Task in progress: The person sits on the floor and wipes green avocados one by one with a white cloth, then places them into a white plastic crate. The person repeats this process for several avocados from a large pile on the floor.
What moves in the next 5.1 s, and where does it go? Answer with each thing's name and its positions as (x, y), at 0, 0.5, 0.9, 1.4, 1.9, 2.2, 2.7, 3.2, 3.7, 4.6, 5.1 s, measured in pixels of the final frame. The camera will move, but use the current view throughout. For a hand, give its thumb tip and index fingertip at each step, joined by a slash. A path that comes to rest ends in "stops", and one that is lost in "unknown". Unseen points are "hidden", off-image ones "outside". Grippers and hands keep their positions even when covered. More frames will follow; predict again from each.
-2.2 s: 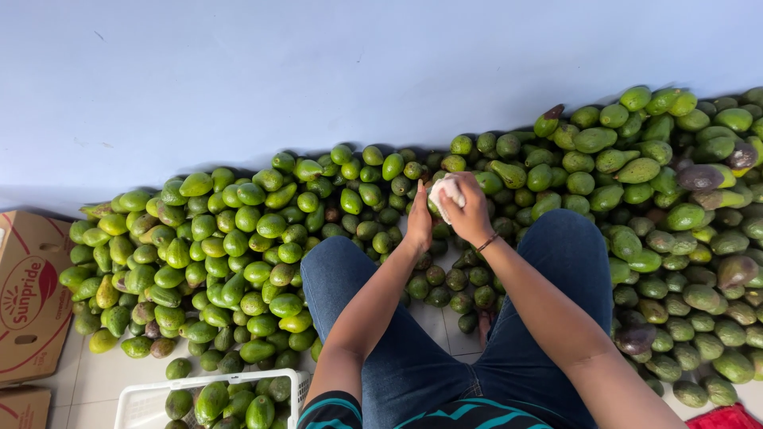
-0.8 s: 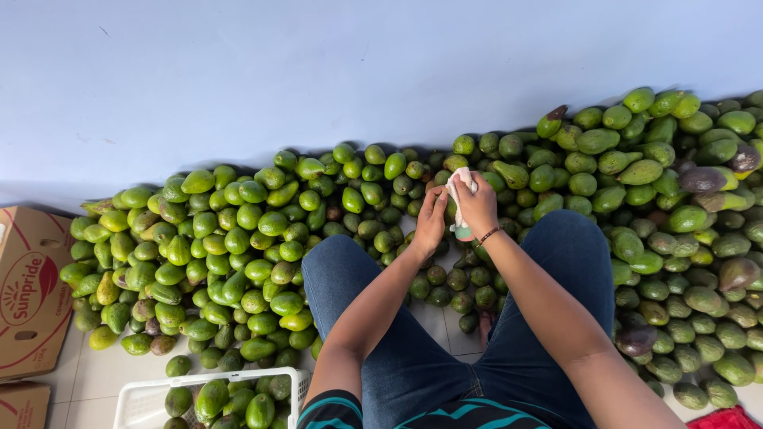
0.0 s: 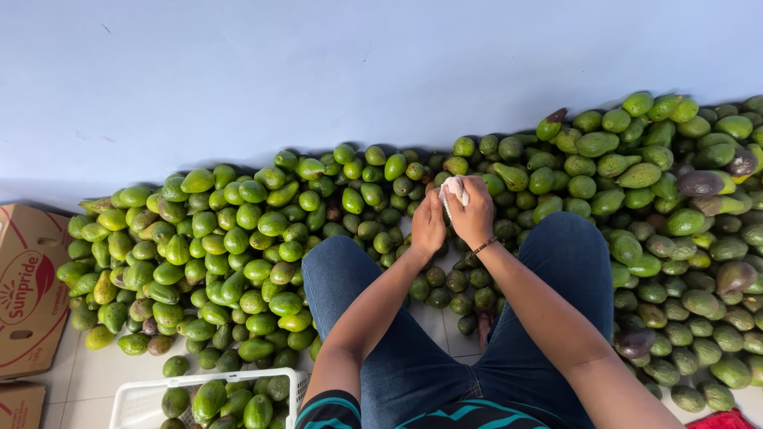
left hand: (433, 194)/(449, 189) (427, 205)/(440, 192) (450, 221)/(437, 200) (441, 214)/(440, 194) (420, 199)/(438, 199) (418, 194)/(444, 198) (435, 186)/(429, 180) (409, 187)/(436, 183) (436, 190)/(445, 185) (437, 191)/(430, 189) (423, 184)/(442, 185)
right hand: (446, 188)/(456, 184) (467, 178)/(464, 185) (439, 192)/(445, 188) (465, 175)/(463, 178) (452, 182)/(457, 183) (460, 176)/(459, 178) (456, 181)/(460, 179) (454, 186)/(459, 182) (462, 176)/(465, 176) (457, 176)/(459, 176) (443, 192)/(449, 188)

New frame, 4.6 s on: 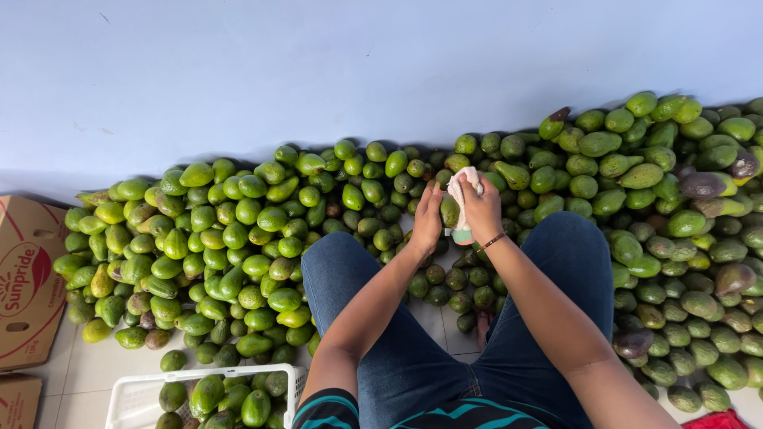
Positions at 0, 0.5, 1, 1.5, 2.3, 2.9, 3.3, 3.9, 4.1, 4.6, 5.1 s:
white cloth: (463, 194) (453, 195) (477, 182) (455, 192) (447, 191) (468, 192) (470, 193) (462, 193) (467, 197) (460, 189) (472, 188)
left hand: (439, 190)/(432, 187) (426, 182)/(444, 183) (440, 190)/(465, 198) (428, 180)/(448, 186) (440, 192)/(449, 184) (446, 200)/(456, 190) (433, 192)/(453, 190) (432, 191)/(446, 187) (436, 192)/(453, 188) (431, 190)/(444, 187) (427, 186)/(456, 190)
right hand: (460, 174)/(462, 175) (446, 191)/(452, 187) (476, 170)/(477, 170) (451, 185)/(455, 182) (441, 191)/(450, 182) (464, 174)/(465, 176) (471, 173)/(470, 177) (460, 179)/(462, 182) (465, 173)/(466, 176) (458, 178)/(461, 178) (477, 172)/(474, 176)

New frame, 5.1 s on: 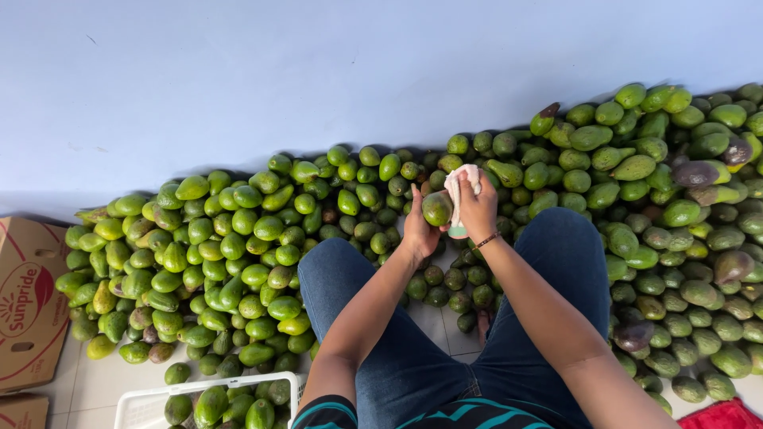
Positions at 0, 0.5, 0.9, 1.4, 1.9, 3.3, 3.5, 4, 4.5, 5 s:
white cloth: (460, 189) (445, 192) (460, 186) (427, 208) (447, 189) (457, 194) (458, 191) (456, 195) (448, 214) (448, 191)
left hand: (416, 189)/(446, 192) (423, 189)/(435, 189) (429, 195)/(439, 187) (414, 190)/(432, 183) (425, 195)/(438, 191) (429, 188)/(446, 197) (412, 192)/(442, 203) (421, 196)/(436, 197) (420, 197)/(436, 194) (421, 192)/(429, 197)
right hand: (464, 174)/(462, 177) (442, 183)/(449, 183) (460, 174)/(460, 174) (418, 213)/(426, 198) (446, 181)/(452, 180) (454, 177)/(456, 179) (461, 174)/(460, 175) (448, 179)/(448, 183) (445, 197)/(437, 198) (447, 180)/(453, 175)

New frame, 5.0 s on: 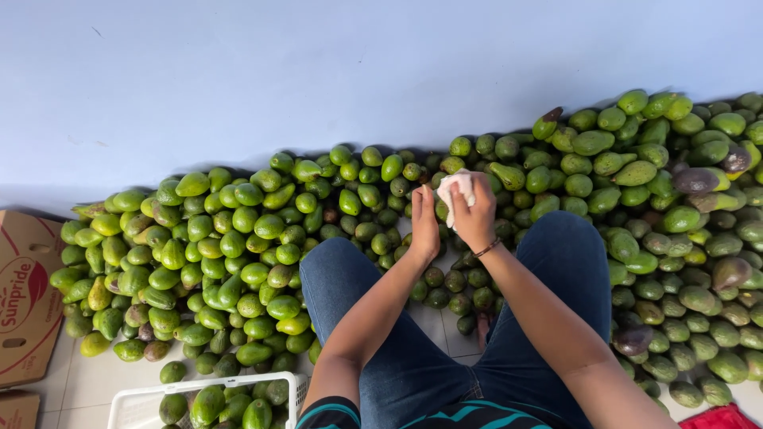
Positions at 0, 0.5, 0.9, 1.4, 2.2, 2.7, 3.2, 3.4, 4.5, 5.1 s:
white cloth: (454, 191) (437, 207) (430, 215) (435, 201) (450, 200) (453, 195) (459, 198) (461, 195) (460, 191) (473, 187)
round green avocado: (442, 210) (432, 203) (423, 197) (422, 194) (420, 188) (432, 200) (441, 206) (452, 216) (436, 204) (439, 202)
left hand: (426, 192)/(433, 197) (411, 190)/(429, 187) (398, 191)/(420, 183) (416, 188)/(427, 185) (401, 180)/(412, 172) (419, 187)/(428, 186) (431, 191)/(432, 194) (447, 198)/(446, 202) (436, 195)/(432, 190) (424, 191)/(428, 188)
right hand: (454, 180)/(460, 175) (430, 209)/(435, 202) (427, 218)/(429, 211) (428, 201)/(433, 192) (448, 191)/(455, 186) (453, 185)/(458, 184) (458, 180)/(462, 180) (458, 182)/(459, 182) (461, 181)/(466, 187) (481, 171)/(479, 174)

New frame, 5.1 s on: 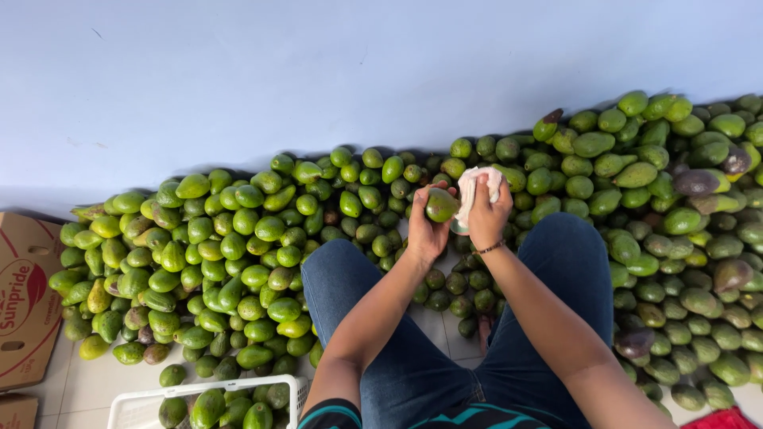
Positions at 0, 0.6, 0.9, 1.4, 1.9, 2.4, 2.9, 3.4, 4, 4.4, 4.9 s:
white cloth: (476, 189) (466, 191) (452, 201) (467, 196) (515, 187) (511, 191) (511, 191) (510, 192) (486, 190) (472, 190) (461, 192)
round green avocado: (441, 205) (444, 216) (441, 220) (442, 219) (290, 263) (201, 412) (229, 412) (229, 416) outside stops
long green avocado: hidden hidden hidden hidden hidden hidden hidden hidden (333, 269) (333, 269) (344, 251)
left hand: (426, 193)/(431, 191) (416, 190)/(450, 191) (418, 192)/(446, 183) (415, 206)/(432, 172) (271, 248)/(273, 247) (202, 399)/(193, 411) (237, 402)/(218, 412) (237, 405)/(214, 416) (245, 267)/(219, 266) (332, 233)/(325, 225) (345, 263)/(341, 248)
right hand: (484, 174)/(481, 177) (464, 180)/(471, 182) (441, 197)/(447, 191) (467, 178)/(469, 178) (539, 165)/(528, 168) (537, 166)/(524, 167) (539, 167)/(523, 167) (535, 167)/(519, 168) (508, 167)/(497, 166) (489, 166)/(478, 168) (486, 175)/(477, 171)

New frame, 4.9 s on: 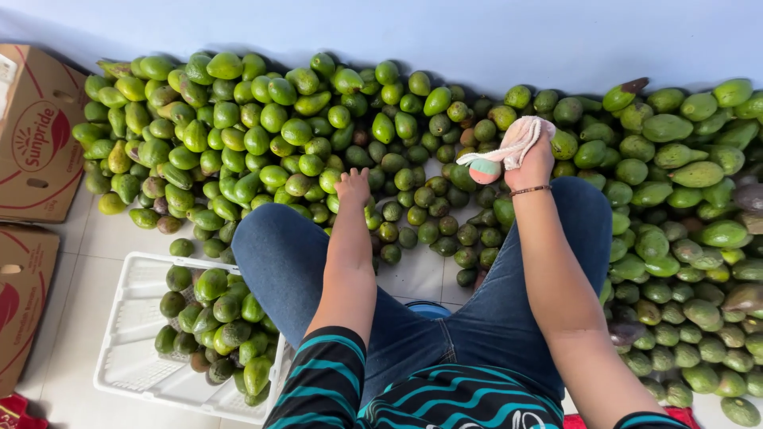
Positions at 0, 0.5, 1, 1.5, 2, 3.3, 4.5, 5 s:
white cloth: (513, 145) (513, 145) (499, 137) (439, 151) (454, 137) (434, 154) (461, 141) (442, 146)
long green avocado: (374, 176) (396, 157) (423, 133) (424, 156) (427, 162) (421, 173) (431, 165) (424, 171)
left hand: (365, 189)/(365, 174) (360, 180)/(360, 172) (433, 135)/(422, 111) (425, 134)/(432, 122) (422, 137)/(435, 130) (418, 137)/(437, 133) (423, 142)/(442, 135) (423, 140)/(439, 139)
right hand: (549, 132)/(538, 127) (544, 119)/(534, 120) (532, 116)/(522, 108) (426, 171)/(436, 135) (455, 128)/(457, 130) (424, 152)/(430, 144) (462, 129)/(466, 132) (434, 140)/(443, 138)

